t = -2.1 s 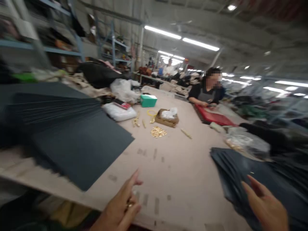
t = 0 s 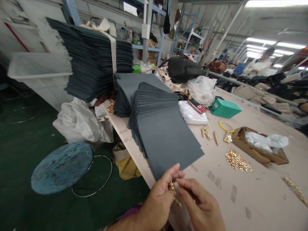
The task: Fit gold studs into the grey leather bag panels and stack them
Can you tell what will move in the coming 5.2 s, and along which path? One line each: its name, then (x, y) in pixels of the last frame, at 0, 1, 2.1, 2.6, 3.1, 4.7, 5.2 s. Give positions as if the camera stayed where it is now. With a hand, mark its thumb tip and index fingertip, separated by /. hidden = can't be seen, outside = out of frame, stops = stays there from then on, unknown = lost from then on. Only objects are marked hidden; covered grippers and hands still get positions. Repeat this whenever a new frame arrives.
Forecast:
grey leather panel: (171, 140) (177, 194) (213, 200) (212, 193) (212, 203) hidden hidden
left hand: (178, 194)/(180, 168) (162, 201)/(163, 194) unknown
right hand: (180, 190)/(175, 186) (176, 197)/(173, 199) (200, 198)/(200, 198) (190, 200)/(194, 197) (198, 197)/(195, 201) (242, 169)/(233, 165) (236, 167)/(236, 169)

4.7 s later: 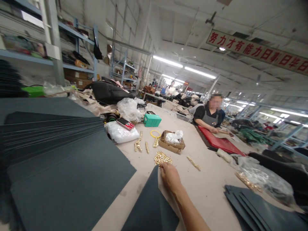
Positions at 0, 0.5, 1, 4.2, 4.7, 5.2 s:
right hand: (164, 168)/(160, 167) (163, 167)/(163, 169) (164, 180)/(163, 182) unknown

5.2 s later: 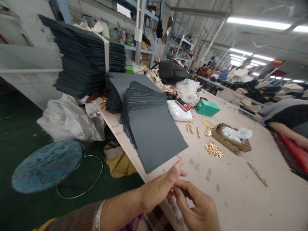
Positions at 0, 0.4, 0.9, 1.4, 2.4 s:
grey leather panel: (158, 136) (158, 136) (158, 136) (158, 136) (176, 179)
bunch of gold stud fittings: (172, 194) (165, 187) (165, 190) (152, 188) (140, 208)
left hand: (175, 165)/(182, 162) (170, 162)/(178, 162) (172, 162)/(176, 162) (156, 156)/(166, 163) (164, 173)/(165, 170)
right hand: (178, 191)/(171, 185) (171, 186)/(163, 181) (168, 185)/(162, 187) (163, 150)/(161, 149) (166, 171)/(167, 175)

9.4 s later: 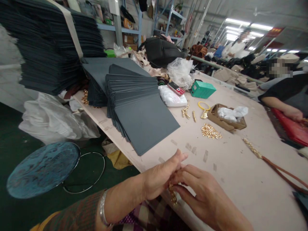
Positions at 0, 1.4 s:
grey leather panel: (147, 122) (157, 166)
bunch of gold stud fittings: (172, 193) (125, 215)
left hand: (178, 148)/(189, 157) (146, 174)/(148, 169)
right hand: (178, 185)/(173, 189) (164, 166)/(160, 167)

